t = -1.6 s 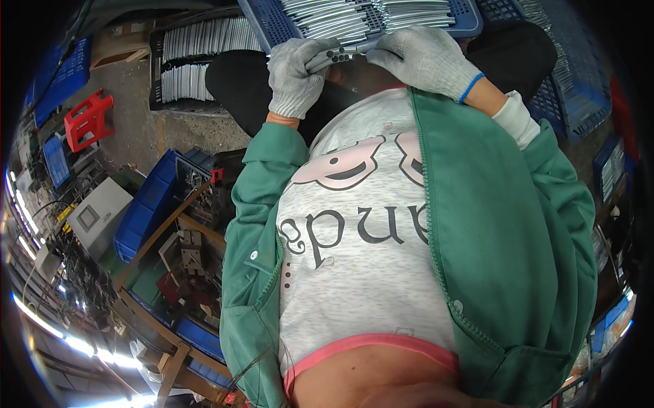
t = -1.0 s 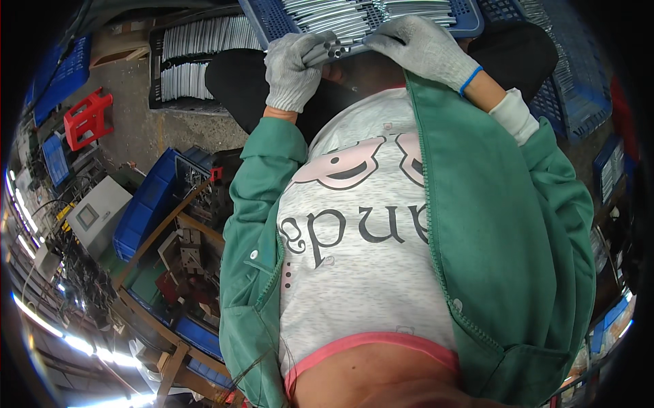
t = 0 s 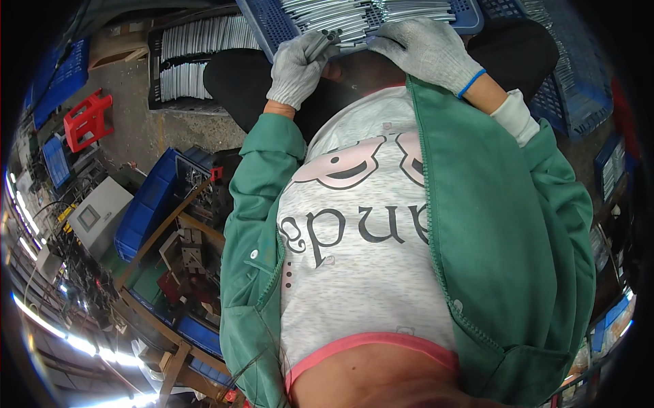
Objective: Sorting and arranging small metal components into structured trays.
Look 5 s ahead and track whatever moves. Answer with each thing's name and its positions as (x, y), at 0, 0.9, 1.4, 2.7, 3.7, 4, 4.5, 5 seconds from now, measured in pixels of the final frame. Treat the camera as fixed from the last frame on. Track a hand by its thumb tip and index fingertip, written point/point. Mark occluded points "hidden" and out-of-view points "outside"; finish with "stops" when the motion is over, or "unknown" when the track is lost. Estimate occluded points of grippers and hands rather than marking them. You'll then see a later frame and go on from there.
bunch of silver metal tubes: (319, 47) (319, 52) (319, 41) (319, 49) (319, 59) (325, 33) (317, 40) (323, 54)
left hand: (328, 54)/(334, 43) (324, 53)/(328, 46) (324, 46)/(326, 32) (327, 55)/(330, 39) (326, 54)/(333, 38) (317, 39)/(322, 25) (319, 48)/(321, 36) (333, 60)/(339, 44)

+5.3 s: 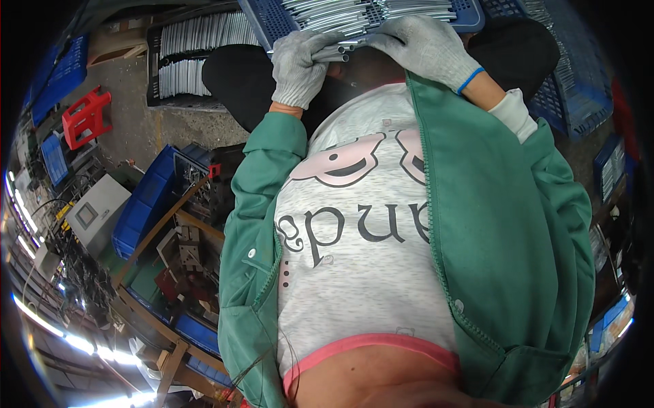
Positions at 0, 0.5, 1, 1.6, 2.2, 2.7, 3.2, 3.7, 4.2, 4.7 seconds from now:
bunch of silver metal tubes: (325, 54) (323, 57) (326, 34) (318, 39) (322, 47) (328, 50) (328, 48) (321, 24) (320, 34) (326, 45)
small blue hand tool: (361, 42) hidden hidden hidden (366, 41) (365, 43) (361, 40) (363, 34) (365, 28) (361, 33)
left hand: (331, 59)/(338, 38) (335, 62)/(339, 39) (325, 42)/(330, 24) (327, 42)/(327, 36) (327, 52)/(332, 41) (330, 53)/(334, 40) (328, 51)/(334, 36) (321, 26)/(322, 16) (326, 36)/(331, 29) (327, 48)/(337, 32)
right hand: (373, 42)/(380, 39) (372, 38)/(381, 34) (375, 33)/(388, 30) (373, 36)/(383, 31) (378, 40)/(387, 36) (374, 46)/(380, 41) (369, 47)/(377, 41) (385, 29)/(396, 33) (370, 32)/(378, 27) (368, 34)/(378, 32)

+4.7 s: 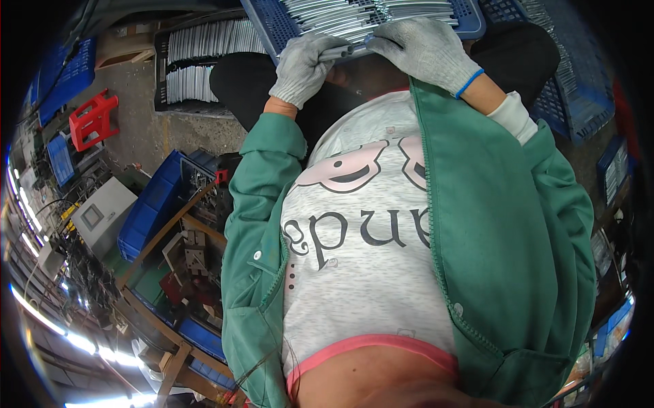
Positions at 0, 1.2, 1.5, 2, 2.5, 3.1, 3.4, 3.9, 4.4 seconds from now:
bunch of silver metal tubes: (331, 53) (337, 65) (338, 63) (333, 35) (324, 39) (331, 46) (333, 48) (331, 46) (329, 37)
left hand: (332, 56)/(341, 40) (339, 54)/(344, 40) (342, 52)/(345, 39) (334, 37)/(339, 25) (327, 46)/(324, 35) (323, 54)/(331, 40) (322, 57)/(332, 41) (324, 52)/(332, 38) (330, 41)/(331, 34)
right hand: (372, 43)/(381, 40) (370, 46)/(380, 47) (371, 53)/(378, 49) (382, 42)/(395, 40) (379, 41)/(389, 37) (378, 44)/(387, 42) (381, 47)/(388, 44) (375, 47)/(383, 43) (381, 40)/(392, 36)

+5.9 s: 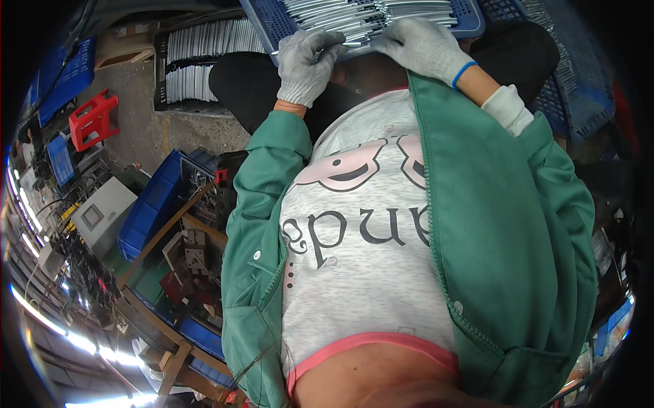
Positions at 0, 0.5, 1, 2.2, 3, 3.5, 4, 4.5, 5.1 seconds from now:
bunch of silver metal tubes: (329, 49) (339, 32) hidden hidden hidden hidden hidden hidden hidden
bunch of silver metal tubes: hidden hidden hidden hidden (436, 11) outside outside (318, 25) (331, 40)
small blue hand tool: (369, 43) (408, 30) (441, 38) (447, 44) (452, 45) (388, 64) (383, 65) (397, 25) (388, 45)
left hand: (339, 50)/(340, 42) (340, 33)/(339, 26) (377, 31)/(371, 14) outside (432, 17)/(423, 2) outside (370, 7)/outside (335, 41)/(337, 29) (332, 58)/(336, 38)
right hand: (378, 45)/(389, 44) (413, 31)/(420, 33) (446, 41)/(449, 42) (452, 50)/(454, 48) (457, 51)/(457, 51) (394, 64)/(407, 60) (384, 65)/(395, 62) (403, 30)/(408, 25) (399, 46)/(408, 39)

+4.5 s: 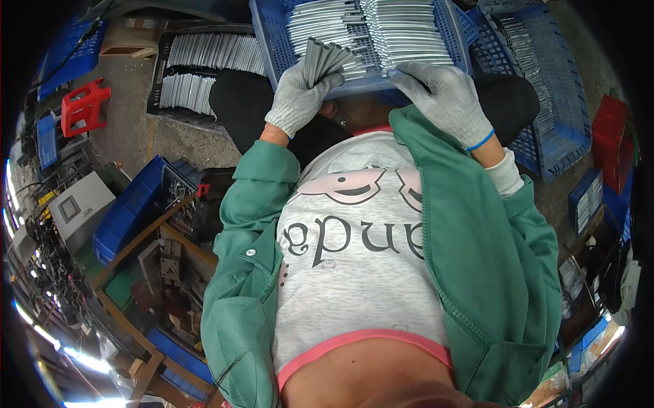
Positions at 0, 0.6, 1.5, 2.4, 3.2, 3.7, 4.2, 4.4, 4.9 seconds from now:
bunch of silver metal tubes: (322, 61) (331, 76) (318, 85) (316, 65) (321, 85) (323, 90) (322, 83) (326, 66) (324, 64)
small blue hand tool: (393, 73) (382, 90) (369, 90) (383, 78) (370, 89) (367, 86) (371, 80) (379, 73) (385, 75)
left hand: (335, 79)/(338, 67) (328, 93)/(335, 75) (320, 89)/(321, 82) (322, 78)/(326, 65) (327, 92)/(328, 81) (318, 92)/(330, 79) (323, 87)/(328, 75) (319, 79)/(323, 68) (325, 77)/(332, 59)
right hand: (399, 79)/(403, 73) (392, 92)/(400, 85) (381, 93)/(389, 92) (388, 83)/(396, 80) (382, 92)/(389, 89) (382, 87)/(387, 87) (378, 83)/(386, 83) (383, 77)/(392, 77) (389, 79)/(397, 77)

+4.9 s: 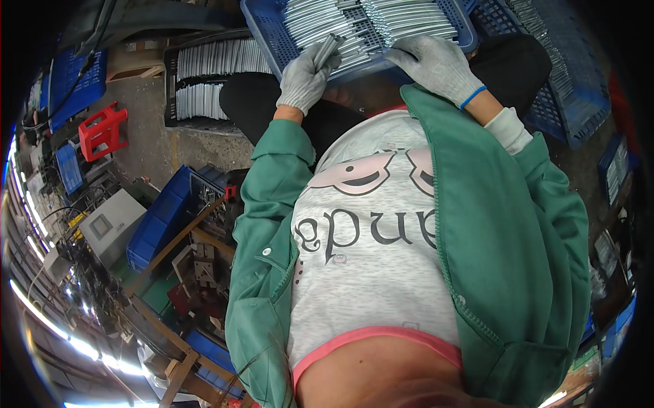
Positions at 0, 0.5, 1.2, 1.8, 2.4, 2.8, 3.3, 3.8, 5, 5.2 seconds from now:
bunch of silver metal tubes: (325, 52) (327, 62) (329, 70) (323, 62) (326, 51) (322, 64) (330, 73) (330, 75) (317, 52) (318, 56)
small blue hand tool: (386, 52) (381, 59) (375, 68) (371, 53) (375, 57) (378, 60) (373, 62) (374, 58) (379, 49) (373, 55)
left hand: (329, 65)/(332, 46) (336, 72)/(345, 61) (335, 71)/(334, 64) (332, 65)/(329, 59) (331, 60)/(328, 53) (335, 70)/(332, 70) (333, 72)/(341, 59) (332, 78)/(343, 61) (321, 63)/(332, 54) (323, 66)/(336, 55)
right hand: (391, 55)/(399, 52) (387, 61)/(395, 56) (385, 68)/(392, 62) (378, 55)/(387, 53) unknown

